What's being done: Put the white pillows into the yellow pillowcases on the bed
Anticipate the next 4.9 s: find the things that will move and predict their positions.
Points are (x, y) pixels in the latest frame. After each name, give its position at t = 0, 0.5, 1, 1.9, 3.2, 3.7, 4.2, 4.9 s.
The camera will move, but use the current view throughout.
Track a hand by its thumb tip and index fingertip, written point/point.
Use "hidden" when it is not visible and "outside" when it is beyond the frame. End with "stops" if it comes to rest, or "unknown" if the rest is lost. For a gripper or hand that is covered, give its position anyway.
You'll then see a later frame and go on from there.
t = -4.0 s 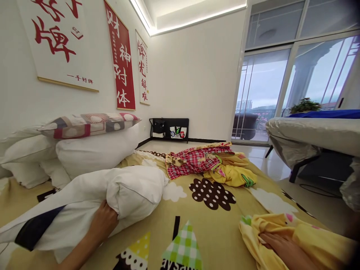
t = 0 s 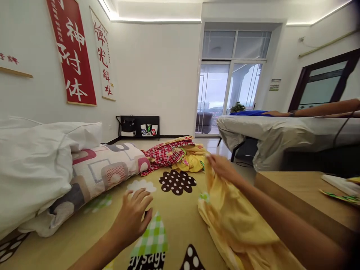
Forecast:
yellow pillowcase with zipper: (236, 225) (202, 148) (166, 174) (161, 209) (176, 170) (156, 233) (178, 227) (158, 224)
left hand: (152, 206)/(156, 196) (165, 130)/(163, 124) (142, 114)/(137, 127) (153, 149)/(149, 162) (121, 172)/(125, 171) (148, 176)/(147, 176) (147, 223)/(159, 211) (139, 185)/(143, 173)
right hand: (206, 157)/(209, 165) (200, 55)/(199, 68) (211, 113)/(210, 119) (184, 167)/(189, 174) (255, 117)/(251, 115) (176, 202)/(169, 177) (200, 169)/(197, 171) (163, 212)/(178, 217)

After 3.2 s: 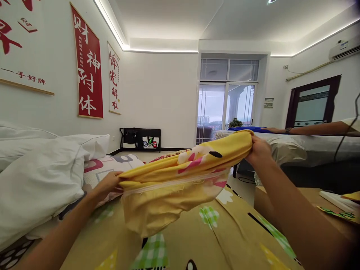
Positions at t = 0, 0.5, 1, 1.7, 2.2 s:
yellow pillowcase with zipper: (177, 180) (159, 237) (179, 230) (161, 229) (169, 231)
left hand: (128, 180)/(131, 179) (153, 183)/(152, 184) (151, 228)/(161, 218) (146, 191)/(147, 181) (152, 200)/(156, 199)
right hand: (244, 135)/(241, 134) (177, 209)/(171, 186) (198, 178)/(195, 180) (165, 218)/(179, 222) (196, 155)/(199, 163)

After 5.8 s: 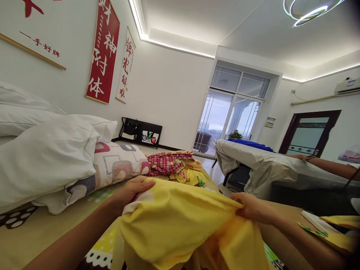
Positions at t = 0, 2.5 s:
yellow pillowcase with zipper: (186, 224) (156, 211)
right hand: (240, 213)/(230, 208) (198, 204)/(194, 207)

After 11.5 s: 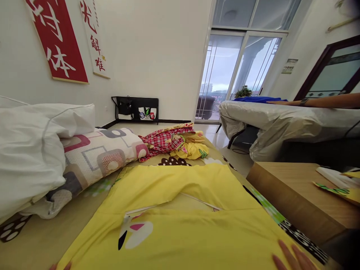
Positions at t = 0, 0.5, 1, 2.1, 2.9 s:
yellow pillowcase with zipper: (177, 219) (177, 219) (177, 219) (178, 201) (181, 189)

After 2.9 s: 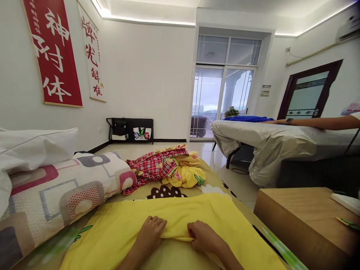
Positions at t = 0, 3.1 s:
yellow pillowcase with zipper: (174, 238) (169, 254)
left hand: (163, 237)/(169, 226) (106, 216)/(104, 218)
right hand: (198, 245)/(192, 241) (212, 213)/(213, 202)

